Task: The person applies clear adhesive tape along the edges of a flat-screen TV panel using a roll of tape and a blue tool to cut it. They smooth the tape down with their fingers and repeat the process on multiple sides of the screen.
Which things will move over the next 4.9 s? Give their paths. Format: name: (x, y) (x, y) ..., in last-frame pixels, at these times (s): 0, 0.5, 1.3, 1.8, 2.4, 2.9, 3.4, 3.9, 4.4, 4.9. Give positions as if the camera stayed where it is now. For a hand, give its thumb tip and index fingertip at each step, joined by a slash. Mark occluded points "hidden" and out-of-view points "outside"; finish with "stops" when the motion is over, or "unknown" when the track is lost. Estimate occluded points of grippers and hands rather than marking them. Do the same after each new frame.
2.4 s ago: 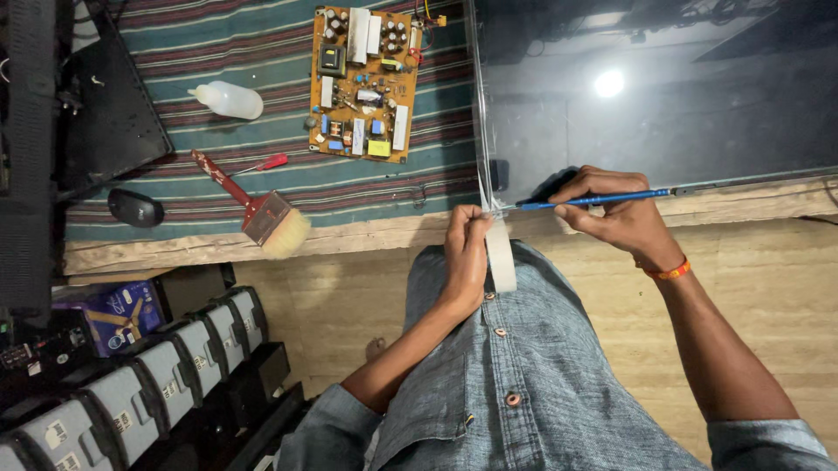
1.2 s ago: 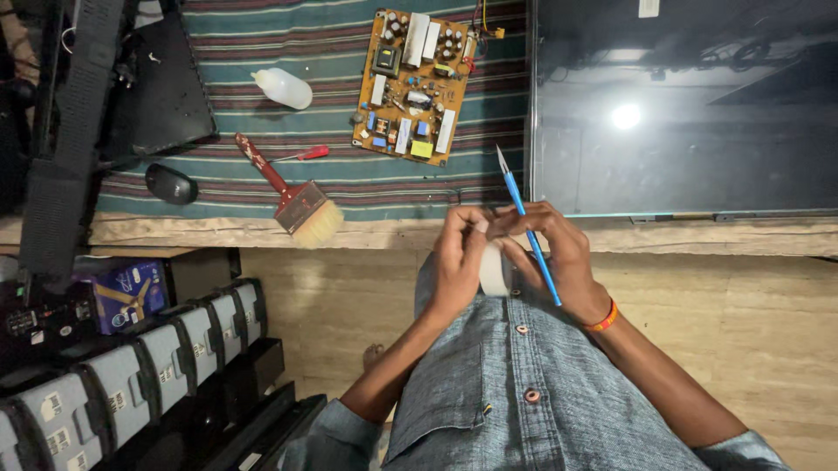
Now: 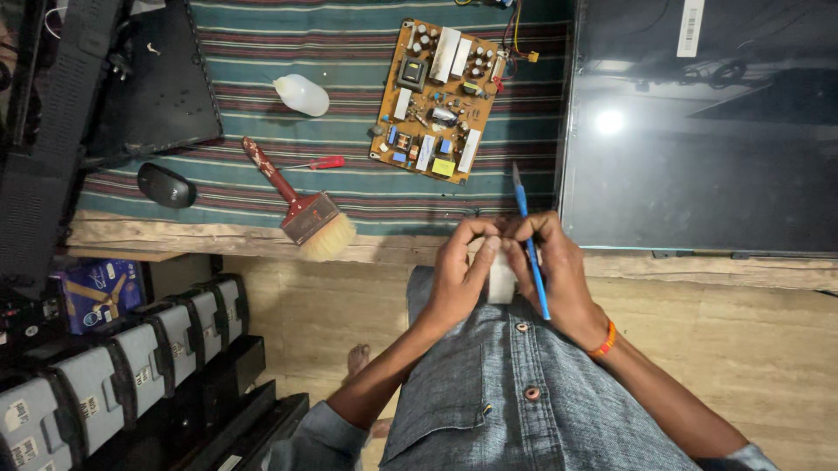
roll of clear tape: (499, 272) (410, 234) (386, 229) stops
blue craft knife: (530, 243) (484, 200) (504, 178) stops
left hand: (496, 241)/(494, 230) (418, 218)/(413, 203) (539, 239)/(543, 237) (545, 238)/(546, 242) (542, 247)/(546, 249) (543, 242)/(547, 242) (552, 240)/(552, 242) (546, 235)/(546, 237) (548, 237)/(544, 240) (543, 231)/(542, 234)
right hand: (507, 240)/(521, 235) (479, 212)/(478, 190) (668, 207)/(655, 190) (569, 282)/(564, 261) (568, 287)/(559, 271) (564, 269)/(552, 239) (571, 189)/(555, 171) (579, 65)/(562, 53) unknown

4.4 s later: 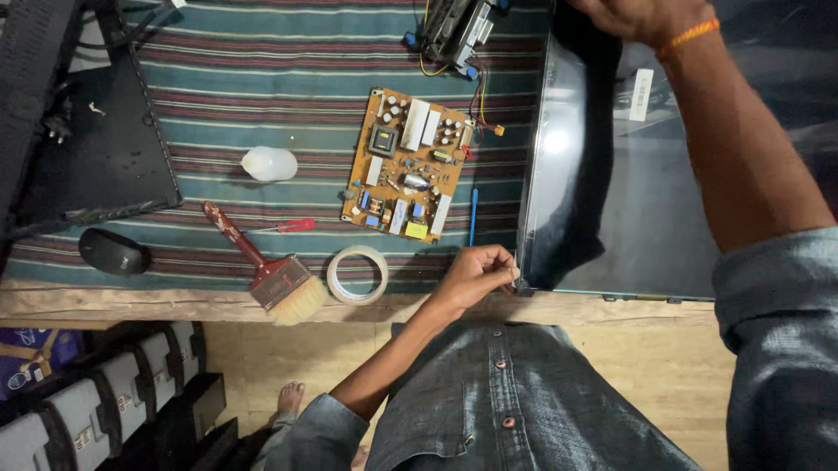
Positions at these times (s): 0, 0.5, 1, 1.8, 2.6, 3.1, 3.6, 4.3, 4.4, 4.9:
left hand: (517, 272)/(513, 274) (511, 265)/(510, 268) (507, 256)/(506, 256) (503, 242)/(511, 259) (499, 213)/(515, 210) (546, 106)/(520, 70) outside outside outside outside

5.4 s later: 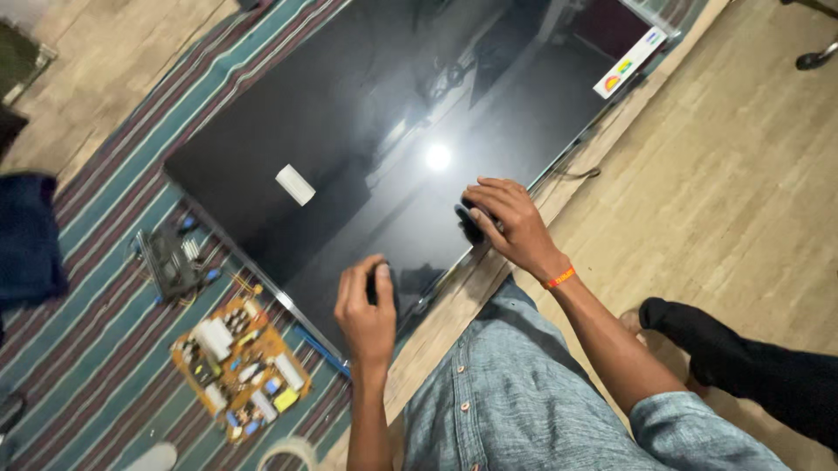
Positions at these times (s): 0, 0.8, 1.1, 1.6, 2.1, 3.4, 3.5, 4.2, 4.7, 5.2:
left hand: (381, 267)/(377, 259) (670, 17)/outside (672, 12)/outside (635, 7)/outside outside outside outside outside outside outside
right hand: (475, 211)/(470, 194) (663, 42)/(698, 4) (651, 39)/outside (626, 40)/(668, 4) (634, 50)/(670, 15) (637, 34)/outside (639, 31)/outside outside outside outside

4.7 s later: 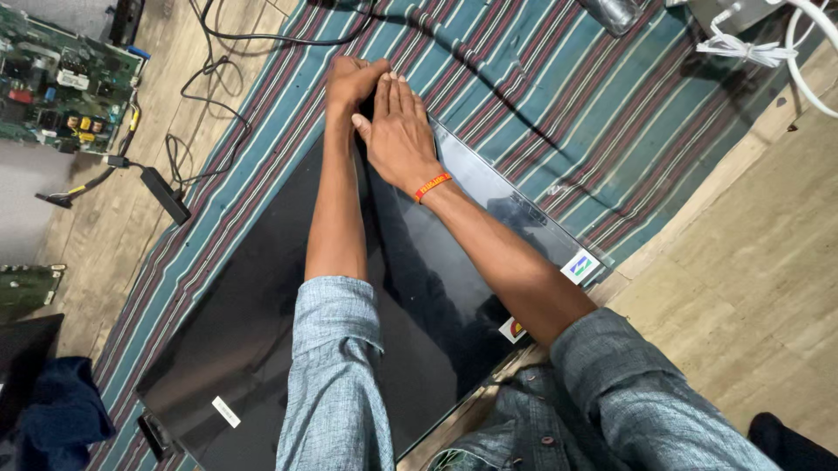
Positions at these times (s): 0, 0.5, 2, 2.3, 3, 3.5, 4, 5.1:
left hand: (382, 63)/(375, 82) (375, 63)/(365, 87) (370, 58)/(360, 83) (368, 53)/(361, 73) (379, 78)/(387, 102) (383, 87)/(388, 95) (387, 84)/(390, 103) (346, 97)/(345, 90)
right hand: (357, 117)/(386, 77) (381, 156)/(415, 103) (541, 244)/(545, 209) (593, 276)/(595, 247) (442, 145)/(448, 147) (387, 104)/(392, 105) (508, 227)/(513, 220) (642, 309)/(629, 303)

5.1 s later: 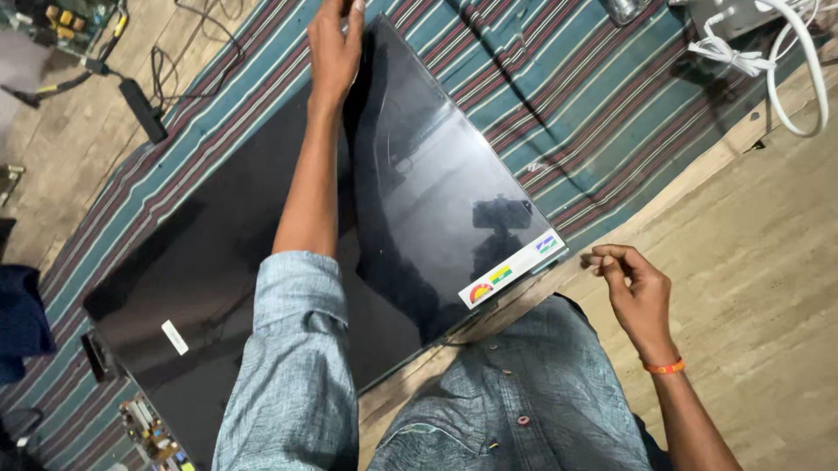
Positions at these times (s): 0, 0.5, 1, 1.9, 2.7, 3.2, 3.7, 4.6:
flat-screen TV panel: (334, 242) (334, 242) (331, 287) (343, 314) (371, 180) (422, 175) (395, 242) (394, 211)
left hand: (356, 1)/outside (309, 209)/(308, 206) (228, 165)/(212, 152) (250, 137)/(252, 147) (47, 70)/(109, 72) (193, 251)/(249, 222) (416, 373)/(431, 336) (463, 332)/(484, 305)
right hand: (603, 256)/(592, 250) (492, 381)/(489, 374) (405, 369)/(401, 371) (429, 369)/(408, 344) (461, 265)/(453, 147) (302, 85)/(366, 8) (273, 134)/(301, 69) (286, 164)/(268, 127)

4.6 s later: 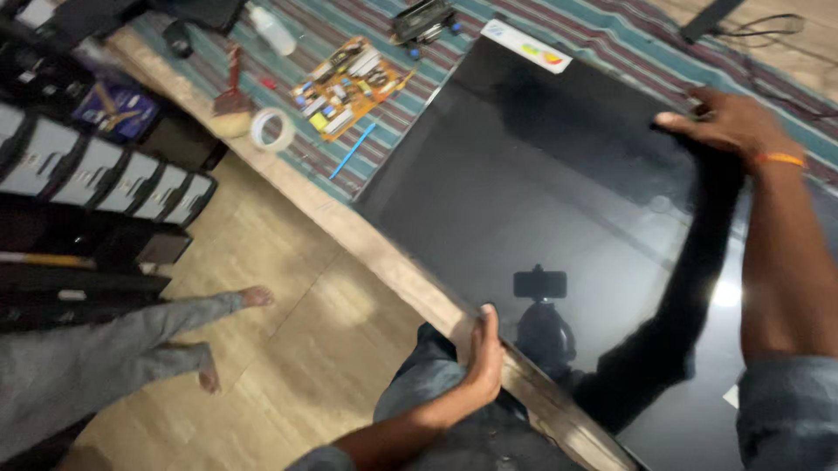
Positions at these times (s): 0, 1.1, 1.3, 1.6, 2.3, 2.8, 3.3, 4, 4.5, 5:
roll of clear tape: (272, 130) (311, 193) (271, 244) (260, 274) (239, 301) (210, 306) (205, 274) (204, 278) (204, 271) (192, 272)
blue craft knife: (352, 152) (352, 152) (352, 152) (352, 152) (352, 152) (352, 188) (425, 245) (369, 321) (336, 325) (412, 138)
flat-screen TV panel: (615, 249) (514, 266) stops
left hand: (486, 309)/(498, 317) (352, 212)/(357, 208) (369, 259)/(379, 253) (362, 271)/(375, 258) (329, 286)/(327, 276) (334, 284)/(334, 281) (340, 266)/(343, 264) (339, 268)/(342, 264) (340, 268)/(344, 263) (329, 272)/(332, 268)
right hand: (664, 125)/(698, 94) (363, 299)/(411, 233) (352, 298)/(417, 229) (342, 326)/(410, 262) (340, 324)/(369, 283) (378, 174)/(373, 165) (423, 239)/(437, 237) (368, 313)/(379, 309) (342, 307)/(342, 305) (386, 163)/(410, 142)

